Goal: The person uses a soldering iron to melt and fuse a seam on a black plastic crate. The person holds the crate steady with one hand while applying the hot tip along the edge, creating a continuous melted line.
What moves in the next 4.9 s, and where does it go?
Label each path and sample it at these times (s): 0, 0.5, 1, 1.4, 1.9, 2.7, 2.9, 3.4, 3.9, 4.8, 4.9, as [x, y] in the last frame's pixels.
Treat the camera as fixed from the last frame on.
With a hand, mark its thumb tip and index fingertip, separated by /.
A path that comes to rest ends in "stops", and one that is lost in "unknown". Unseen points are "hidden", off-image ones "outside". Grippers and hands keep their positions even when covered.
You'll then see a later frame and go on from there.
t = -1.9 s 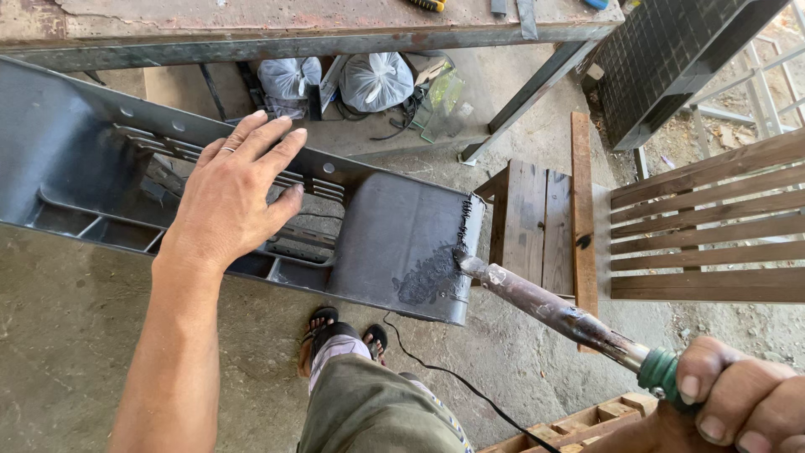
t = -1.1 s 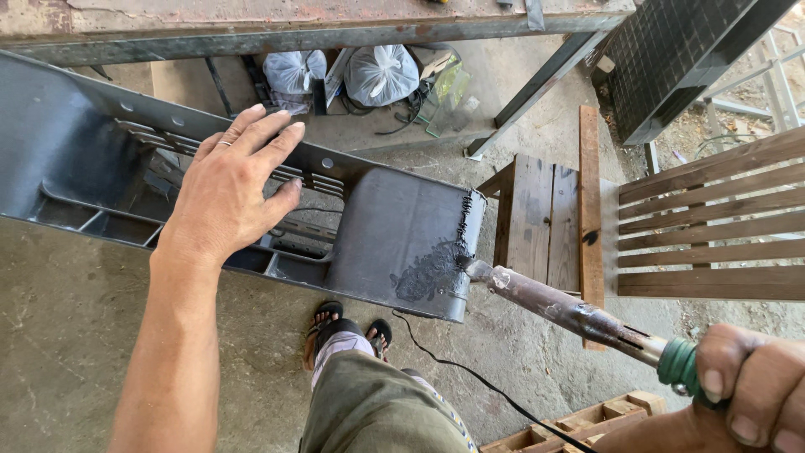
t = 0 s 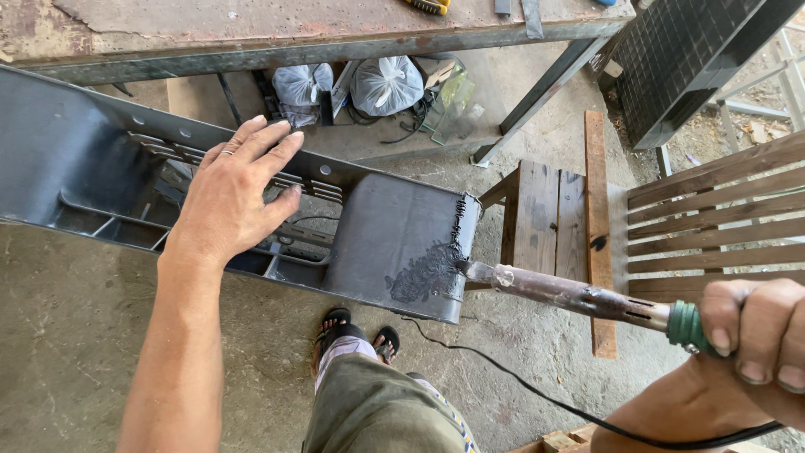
soldering iron with green handle: [631, 310] [613, 316] [620, 327] [606, 356] [599, 351] [587, 349] [583, 348] [585, 350] [592, 353] [585, 359] [585, 359]
right hand: outside/[804, 382] [799, 386]/[782, 409] outside/[789, 422] [758, 435]/[745, 432] [743, 438]/[737, 426] [731, 422]/[719, 422] [722, 422]/[712, 423] [723, 424]/[715, 433] [742, 437]/[716, 447] [736, 434]/[720, 438] [740, 436]/[726, 435]

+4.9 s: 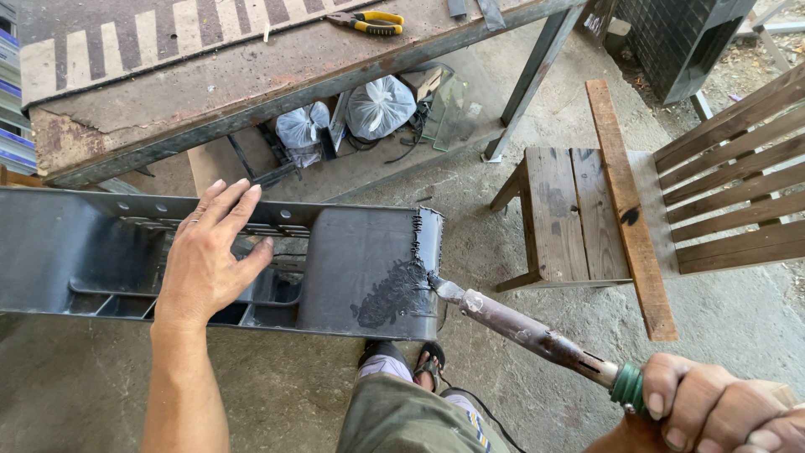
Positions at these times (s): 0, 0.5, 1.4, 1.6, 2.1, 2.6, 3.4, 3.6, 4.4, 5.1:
soldering iron with green handle: [586, 365] [596, 354] [594, 368] [595, 368] [603, 373] [600, 369] [589, 369] [597, 361] [607, 369] [605, 357]
right hand: [773, 438]/[757, 439] [785, 442]/outside outside [764, 440]/outside [761, 431]/outside [770, 452]/outside outside/[764, 452] outside [782, 426]/[762, 451] [783, 398]/[764, 434]

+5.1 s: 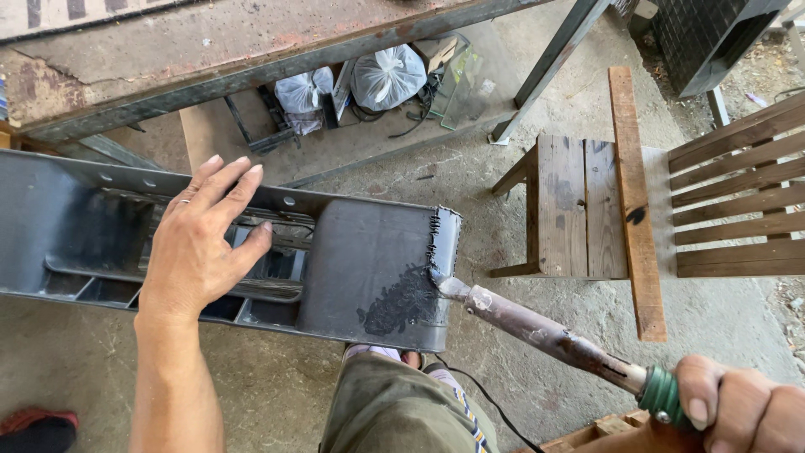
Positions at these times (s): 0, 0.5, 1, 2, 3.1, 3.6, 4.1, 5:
soldering iron with green handle: [613, 369] [612, 367] [606, 371] [611, 357] [597, 373] [601, 377] [585, 355] [571, 388]
right hand: [801, 433]/outside [784, 379]/[771, 435] [802, 438]/outside outside/[776, 450] outside outside [747, 436]/[740, 433] outside

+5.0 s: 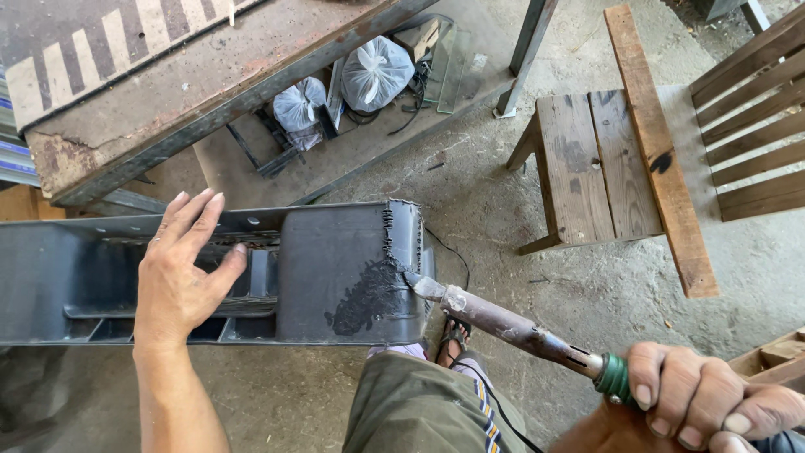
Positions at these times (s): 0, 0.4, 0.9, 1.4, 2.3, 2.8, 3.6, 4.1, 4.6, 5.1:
soldering iron with green handle: [572, 357] [584, 346] [612, 304] [597, 254] [588, 228] [612, 209] [556, 224] [568, 237] [569, 250] [562, 242]
left hand: [241, 246]/[221, 196] [238, 247]/[219, 197] [264, 278]/[255, 268] unknown
right hand: [738, 444]/[738, 431] [747, 405]/[747, 405] [706, 380]/[727, 364] [629, 300]/[627, 305] [637, 229]/[631, 204] [646, 257]/[635, 218] [613, 249]/[583, 204] [626, 262]/[586, 214] [623, 273]/[589, 227] [616, 275]/[584, 224]

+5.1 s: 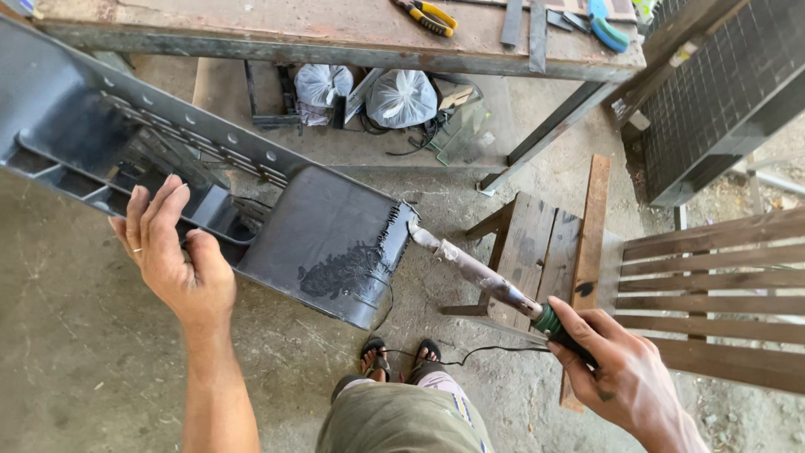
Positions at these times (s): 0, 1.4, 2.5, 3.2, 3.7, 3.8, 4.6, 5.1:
soldering iron with green handle: [523, 303] [522, 322] [522, 324] [517, 319] [515, 338] [517, 343] [512, 341] [508, 337]
right hand: [551, 351]/[548, 296] [553, 368]/[549, 311] [553, 377]/[549, 315] [548, 376]/[544, 312] [554, 394]/[546, 332] [558, 397]/[550, 336] [540, 394]/[538, 332] [545, 396]/[541, 334]

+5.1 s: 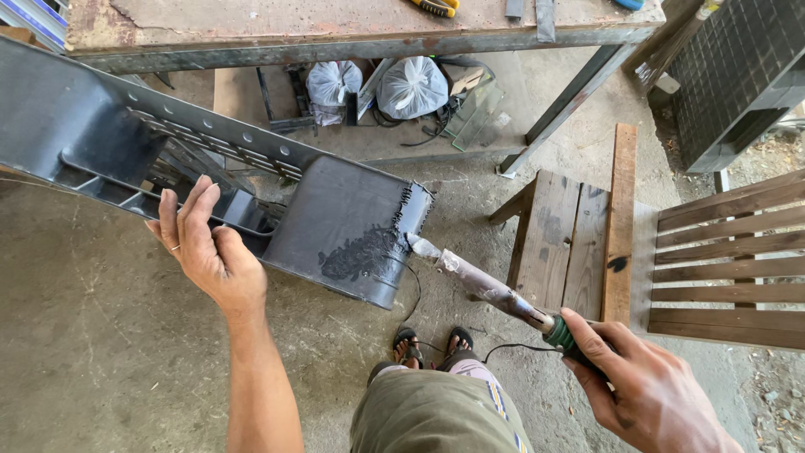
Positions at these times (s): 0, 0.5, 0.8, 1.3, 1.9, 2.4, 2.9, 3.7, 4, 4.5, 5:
soldering iron with green handle: [530, 315] [525, 319] [523, 325] [507, 340] [477, 342] [488, 326] [501, 318] [510, 312] [516, 315] stops
left hand: [219, 231]/[219, 189] [220, 229]/[220, 188] [219, 231]/[220, 188] [218, 226]/[214, 184] [149, 180]/[70, 174] [127, 180]/[83, 188] [134, 187]/[80, 189] [137, 192]/[82, 191] [138, 193]/[80, 190] stops
right hand: [571, 371]/[564, 309] [562, 375]/[555, 310] [560, 381]/[555, 316] [535, 394]/[534, 331] [500, 384]/[492, 343] [512, 357]/[508, 323] [524, 351]/[520, 315] [533, 340]/[526, 310] [533, 344]/[528, 306] [531, 341]/[527, 311] [538, 343]/[536, 318]

